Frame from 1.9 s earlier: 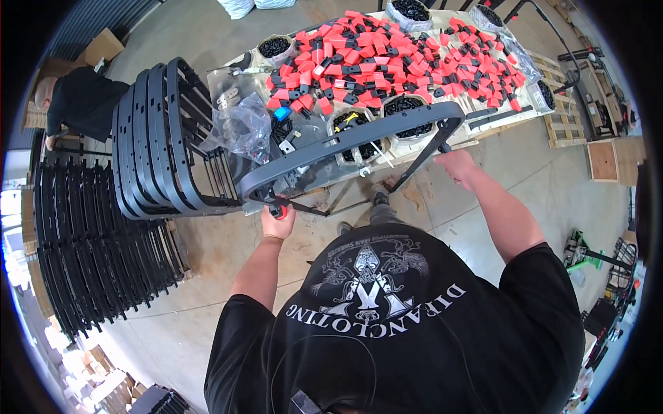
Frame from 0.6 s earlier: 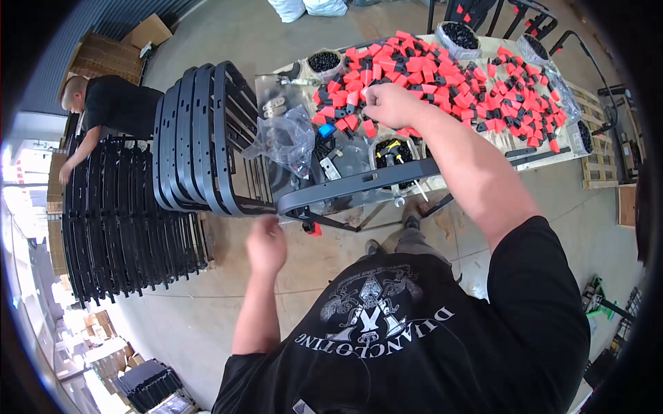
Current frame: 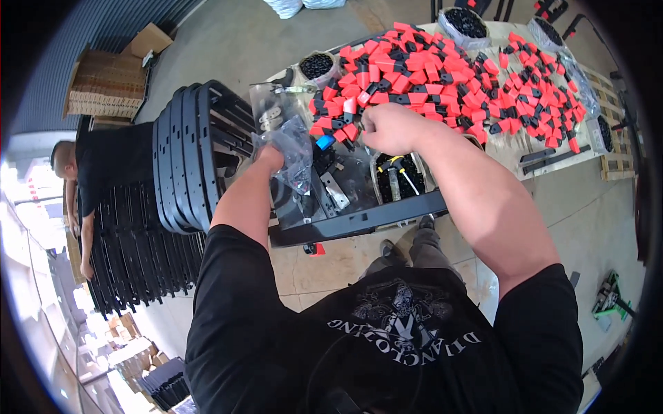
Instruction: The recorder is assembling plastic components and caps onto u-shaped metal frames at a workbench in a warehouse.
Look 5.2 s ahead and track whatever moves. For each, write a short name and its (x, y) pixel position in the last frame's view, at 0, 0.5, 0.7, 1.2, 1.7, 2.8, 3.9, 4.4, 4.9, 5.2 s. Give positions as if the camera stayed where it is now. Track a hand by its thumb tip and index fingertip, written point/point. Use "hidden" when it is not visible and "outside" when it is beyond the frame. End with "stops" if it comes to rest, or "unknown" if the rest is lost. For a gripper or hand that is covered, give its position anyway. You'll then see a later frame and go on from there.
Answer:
small red switch insert: hidden hidden hidden (307, 214) (334, 224) (358, 209) (354, 209) (354, 209) (357, 207) (358, 205)
left hand: (282, 156)/(278, 155) (291, 164)/(289, 160) (287, 153)/(282, 151) (310, 226)/(295, 217) (339, 223)/(332, 222) (353, 218)/(349, 209) (340, 211)/(339, 192) (341, 194)/(346, 184) (429, 225)/(414, 194) (432, 210)/(408, 180)
right hand: (369, 141)/(377, 136) (376, 144)/(382, 140) (377, 143)/(385, 139) (380, 132)/(388, 125) (381, 133)/(387, 124) (378, 133)/(388, 128) (371, 130)/(383, 125) (375, 131)/(382, 123) (375, 131)/(383, 125) (369, 136)/(380, 129)

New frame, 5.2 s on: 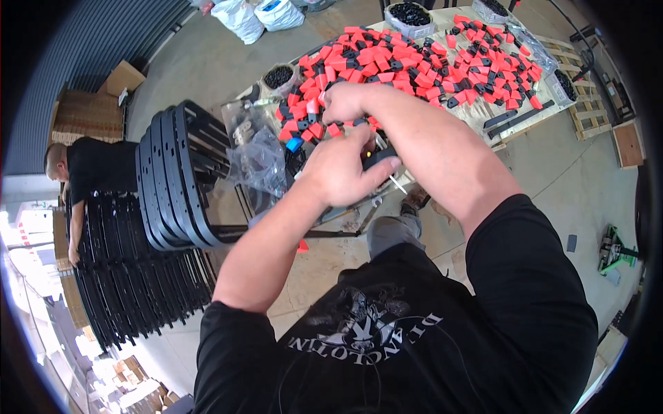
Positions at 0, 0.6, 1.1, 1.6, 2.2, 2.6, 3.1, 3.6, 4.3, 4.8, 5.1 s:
black U-shaped metal frame: (377, 159) (377, 159) (377, 159) (367, 217) (457, 219) (552, 179) (589, 121) (575, 80) (542, 94) stops
small red switch insert: (323, 180) (326, 179) (328, 179) (328, 179) (414, 218) (528, 174) (580, 116) (565, 73) hidden hidden hidden
left hand: (391, 167)/(366, 149) (316, 175)/(315, 174) (319, 178)/(321, 174) (333, 235)/(322, 218) (348, 243)/(340, 247) (480, 186)/(478, 186) (564, 142)/(559, 137) (539, 99)/(532, 91) (377, 293)/(375, 300) (368, 336)/(371, 338) (353, 359)/(356, 359)
right hand: (328, 125)/(338, 118) (335, 120)/(343, 113) (342, 115)/(349, 109) (338, 157)/(348, 153) (540, 147)/(537, 140) (590, 163)/(580, 172) (620, 164)/(616, 160) (519, 287)/(517, 294) (527, 215)/(527, 216) (386, 228)/(391, 226) (214, 303)/(217, 300)

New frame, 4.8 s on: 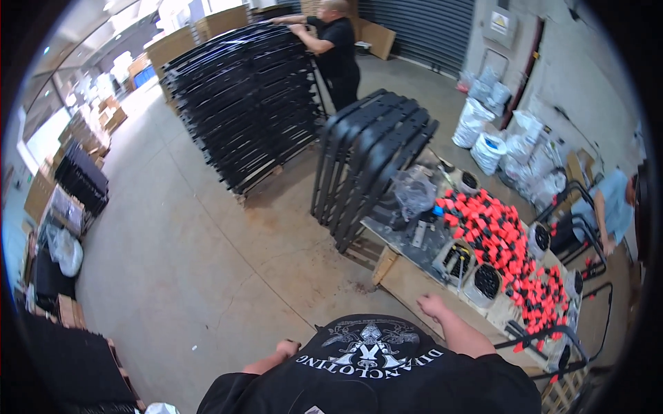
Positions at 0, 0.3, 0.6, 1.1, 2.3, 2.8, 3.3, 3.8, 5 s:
black U-shaped metal frame: (350, 107) (350, 107) (356, 112) (345, 104) (311, 208) (345, 251) (422, 267) (449, 241) (458, 248)
left hand: (295, 341)/(291, 345) (259, 338)/(260, 341) (264, 336)/(259, 336) (255, 287)/(252, 292) (232, 202)/(231, 199) (277, 182)/(276, 194) (368, 199)/(366, 210) (404, 188)/(401, 199) (354, 237)/(347, 239)
right hand: (420, 300)/(420, 304) (332, 186)/(331, 188) (326, 130)/(327, 137) (315, 102)/(316, 107) (334, 254)/(346, 255) (405, 281)/(416, 287) (483, 292)/(490, 300) (505, 264)/(505, 273) (477, 286)/(478, 283)

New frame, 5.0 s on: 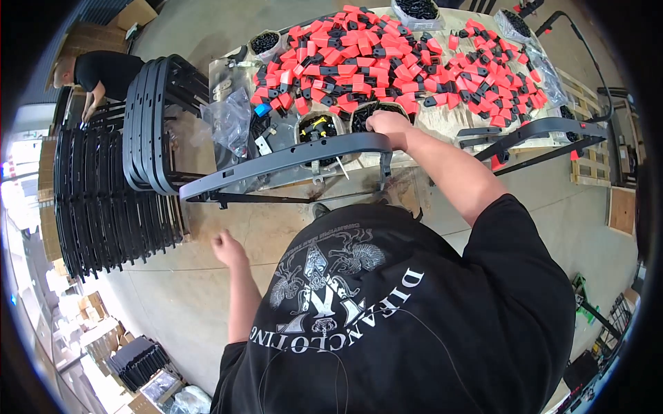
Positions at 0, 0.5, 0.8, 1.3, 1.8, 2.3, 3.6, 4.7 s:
red and black plastic clip: hidden hidden hidden hidden hidden hidden (424, 104) (353, 211)
small black bolts: hidden hidden (403, 122) (437, 186) (438, 213) (437, 234) hidden hidden
left hand: (225, 230)/(226, 235) (283, 256)/(280, 259) (280, 229)/(280, 231) (309, 152)/(311, 141) (327, 154)/(328, 138) (320, 147)/(321, 135) (300, 215)/(299, 215) (366, 198)/(381, 196)
right hand: (371, 138)/(372, 130) (375, 131)/(378, 127) (409, 117)/(404, 113) (436, 166)/(440, 183) (432, 230)/(433, 239) (437, 215)/(436, 220) (416, 107)/(417, 113) (365, 214)/(358, 214)

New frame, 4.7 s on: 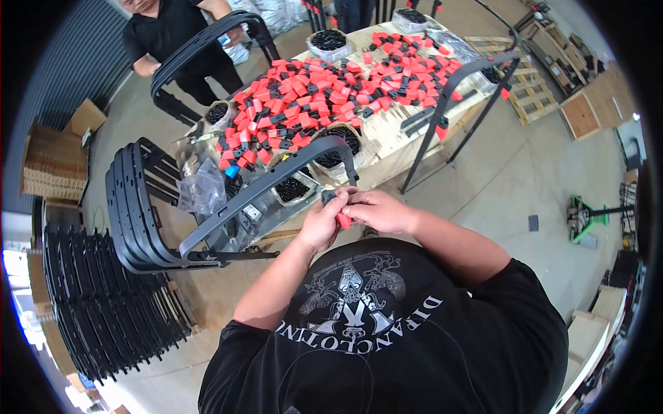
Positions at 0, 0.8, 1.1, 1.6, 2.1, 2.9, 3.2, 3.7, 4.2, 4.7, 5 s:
red and black plastic clip: (338, 210) (350, 208) (341, 201) (364, 197) (363, 191) (359, 191) (355, 177) stops
small black bolts: hidden (362, 205) (363, 198) hidden hidden hidden (373, 182) (368, 186) (372, 185) hidden hidden
left hand: (344, 195)/(356, 192) (358, 207)/(349, 200) (356, 200)/(353, 202) (363, 195)/(367, 186) (362, 189)/(367, 179) (355, 193)/(358, 191) (360, 197)/(352, 191) (372, 205)/(369, 195) (360, 195)/(355, 191) (340, 184)/(345, 187) (339, 181)/(343, 189)
right hand: (349, 210)/(343, 215) (355, 192)/(346, 197) (366, 193)/(366, 200) (365, 173)/(366, 180) (360, 171)/(360, 178) (353, 171)/(358, 184) (365, 158)/(361, 182) (363, 161)/(354, 185) (362, 171)/(360, 185) (355, 180)/(360, 175) (356, 180)/(361, 175)

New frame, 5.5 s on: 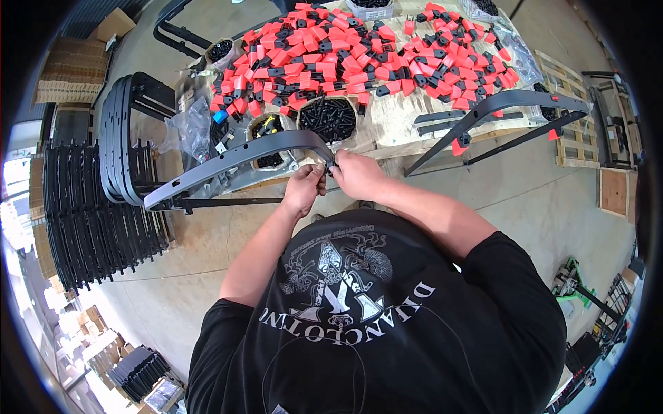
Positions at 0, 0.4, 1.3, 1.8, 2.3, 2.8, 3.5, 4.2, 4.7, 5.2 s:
red and black plastic clip: (364, 102) (364, 102) (364, 102) (364, 102) (364, 102) (364, 102) (364, 102) (364, 102) (362, 99) (390, 139)
left hand: (320, 163)/(324, 174) (321, 162)/(319, 177) (321, 163)/(317, 178) (320, 163)/(320, 174) (322, 169)/(323, 172) (318, 159)/(324, 171) (322, 166)/(325, 175) (319, 166)/(323, 174) (304, 194)/(307, 199) (273, 214)/(275, 217)
right hand: (335, 171)/(344, 165) (335, 171)/(343, 165) (335, 170)/(343, 164) (335, 170)/(343, 164) (335, 170)/(343, 164) (335, 170)/(343, 164) (335, 169)/(343, 163) (334, 171)/(344, 167) (358, 105)/(369, 106) (392, 138)/(405, 144)

